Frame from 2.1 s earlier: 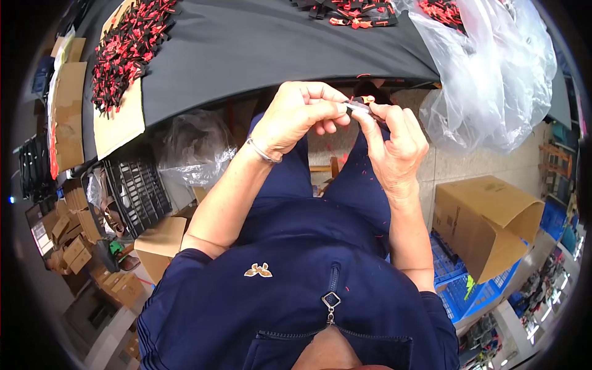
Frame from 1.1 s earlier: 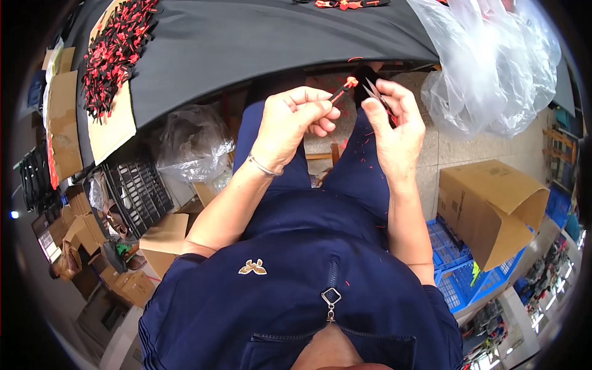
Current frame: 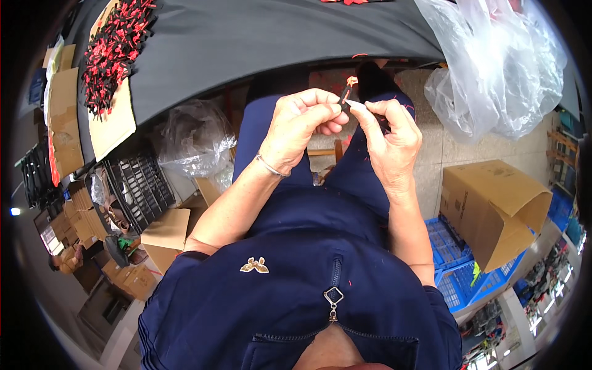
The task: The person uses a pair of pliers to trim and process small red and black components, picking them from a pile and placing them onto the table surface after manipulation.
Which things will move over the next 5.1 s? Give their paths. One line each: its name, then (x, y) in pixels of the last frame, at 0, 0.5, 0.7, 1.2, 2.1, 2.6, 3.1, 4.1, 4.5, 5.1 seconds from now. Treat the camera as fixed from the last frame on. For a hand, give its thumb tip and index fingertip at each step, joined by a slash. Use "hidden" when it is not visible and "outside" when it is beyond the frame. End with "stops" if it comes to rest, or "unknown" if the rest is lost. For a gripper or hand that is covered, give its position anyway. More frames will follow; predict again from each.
small metal thread snips: (364, 109) (390, 103) (394, 101) (400, 101) (377, 106) (382, 98) (383, 103) (370, 116) (366, 117) (380, 116)
small black and red fabric tab: hidden hidden hidden outside (365, 84) (364, 91) (357, 110) (361, 97) (362, 106) (220, 29)
left hand: (335, 106)/(341, 105) (182, 23)/(195, 6) outside outside (346, 95)/(350, 94) (348, 102)/(353, 99) (346, 114)/(348, 110) (343, 109)/(348, 109) (343, 112)/(347, 112) (204, 68)/(214, 51)
right hand: (363, 111)/(371, 106) (379, 104)/(388, 98) (384, 105)/(392, 98) (390, 104)/(398, 99) (369, 110)/(386, 101) (377, 99)/(388, 97) (363, 96)/(369, 92) (364, 120)/(379, 117) (363, 122)/(378, 119) (367, 115)/(379, 111)

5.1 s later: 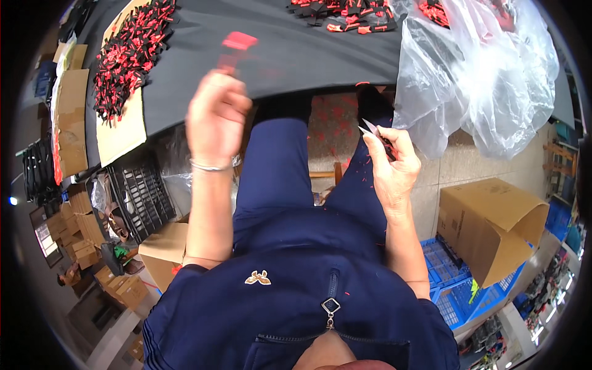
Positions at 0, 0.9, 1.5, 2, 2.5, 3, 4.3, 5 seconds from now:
small metal thread snips: (378, 137) (388, 133) (381, 125) (386, 129) (374, 133) (377, 134) (386, 141) (381, 146)
small black and red fabric tab: (342, 28) (330, 34) (358, 116) (361, 124) (361, 125) (361, 128) (365, 148) (362, 137)
left hand: (216, 87)/(226, 71) (321, 43)/(315, 36) (345, 129)/(350, 115) (349, 137)/(355, 126) (352, 136)/(357, 126) (352, 139)/(357, 131) (355, 149)/(357, 145) (349, 142)/(356, 138)
right hand: (367, 137)/(377, 132) (378, 132)/(388, 127) (368, 129)/(387, 121) (375, 134)/(392, 129) (368, 139)/(387, 130) (371, 141)/(389, 132) (370, 139)/(373, 130) (373, 149)/(389, 143)

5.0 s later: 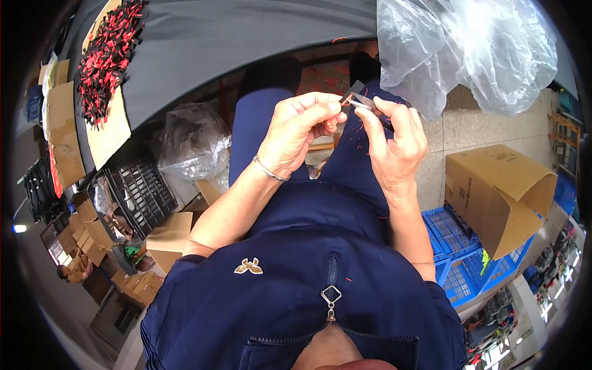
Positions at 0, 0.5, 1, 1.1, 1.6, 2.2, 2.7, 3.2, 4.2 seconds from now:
small metal thread snips: (370, 106) (375, 103) (384, 96) (389, 98) (382, 95) (392, 104) (381, 93) (370, 121) (366, 115)
small black and red fabric tab: (347, 98) (346, 98) (320, 97) (256, 60) hidden hidden hidden hidden hidden
small black and red fabric tab: outside outside outside outside outside (336, 2) (343, 106) (343, 110) (346, 105)
left hand: (333, 104)/(342, 101) (333, 105)/(340, 103) (308, 100)/(312, 99) (240, 71)/(245, 69) outside (319, 5)/(317, 2) (332, 113)/(331, 109) (333, 117)/(335, 113) (336, 113)/(338, 108)
right hand: (362, 111)/(379, 103) (367, 107)/(379, 107) (365, 98)/(367, 97) (371, 97)/(372, 97) (367, 93)/(367, 95) (377, 97)/(377, 99) (354, 91)/(357, 96) (362, 126)/(381, 115) (359, 121)/(377, 113)

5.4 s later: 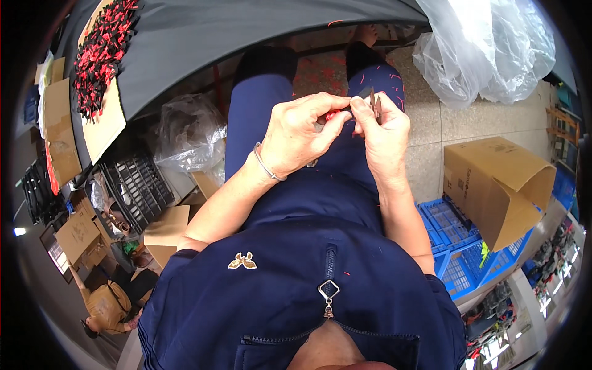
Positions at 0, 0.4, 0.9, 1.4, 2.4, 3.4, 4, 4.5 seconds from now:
small metal thread snips: (376, 105) (377, 125) (366, 99) (365, 101) (368, 104) (382, 79) (370, 96) (375, 102)
small black and red fabric tab: (346, 108) (335, 92) (340, 92) (341, 94) (343, 98) (162, 46) hidden hidden
left hand: (344, 113)/(344, 102) (323, 96)/(328, 98) (330, 97)/(337, 95) (329, 98)/(337, 98) (334, 102)/(340, 97) (160, 57)/(168, 52) outside outside
right hand: (354, 101)/(355, 111) (346, 122)/(355, 116) (358, 104)/(373, 98) (358, 105)/(373, 102) (361, 105)/(372, 102) (365, 75)/(361, 83) (356, 89)/(354, 101) (362, 94)/(360, 106)

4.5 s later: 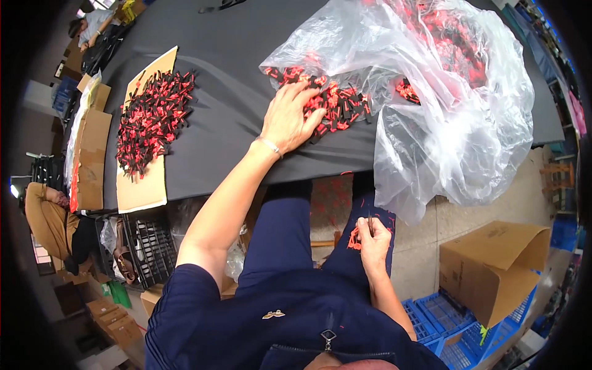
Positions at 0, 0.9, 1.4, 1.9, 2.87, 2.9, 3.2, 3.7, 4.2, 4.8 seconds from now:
small metal thread snips: (371, 225) (361, 227) (359, 228) (357, 223) (359, 227) (359, 227) (360, 227) (352, 222) (362, 226) (366, 233)
heap of black and red fabric tabs: (328, 102) (315, 119) (313, 116) (310, 117) (286, 109) (286, 108) (277, 107) (285, 121) stops
left hand: (322, 110)/(315, 90) (316, 60)/(317, 49) (295, 91)/(301, 82) (282, 78)/(281, 72) (349, 122)/(355, 100) (345, 122)/(351, 101) (327, 121)/(336, 102) (243, 141)/(240, 131) (271, 138)/(264, 134) (287, 176)/(292, 168)
right hand: (362, 219)/(359, 228) (354, 224)/(355, 230) (351, 223)/(352, 228) (351, 222)/(352, 227) (350, 224)/(352, 228) (351, 224)/(352, 228) (351, 221)/(351, 226) (343, 220)/(345, 224) (353, 221)/(353, 226) (354, 226)/(353, 231)

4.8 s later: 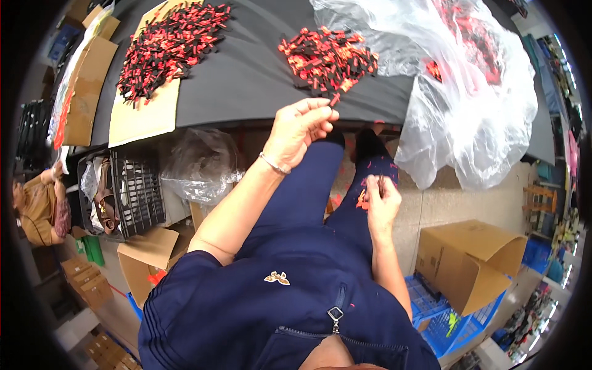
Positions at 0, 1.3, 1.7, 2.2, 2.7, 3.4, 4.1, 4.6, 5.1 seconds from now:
small metal thread snips: (381, 186) (389, 211) (385, 200) (403, 199) (385, 204) (376, 182) (377, 183) (366, 195) (366, 195)
small black and red fabric tab: (334, 101) (369, 196) (369, 186) (368, 178) (374, 188) (367, 184) stops
clump of red thread scraps: (363, 200) hidden hidden (380, 217) (372, 222) (362, 226) (365, 214) hidden hidden
left hand: (325, 110)/(328, 105) (354, 204)/(356, 199) (353, 190)/(357, 188) (354, 190)/(359, 185) (364, 198)/(366, 195) (352, 199)/(359, 195) (346, 186)/(348, 185) stops
right hand: (371, 177)/(368, 183) (378, 210)/(396, 205) (377, 202)/(393, 195) (397, 208)/(405, 198) (380, 205)/(392, 200) (364, 184)/(361, 190) (366, 183)/(365, 180) (362, 198)/(372, 198) (365, 198)/(374, 195)

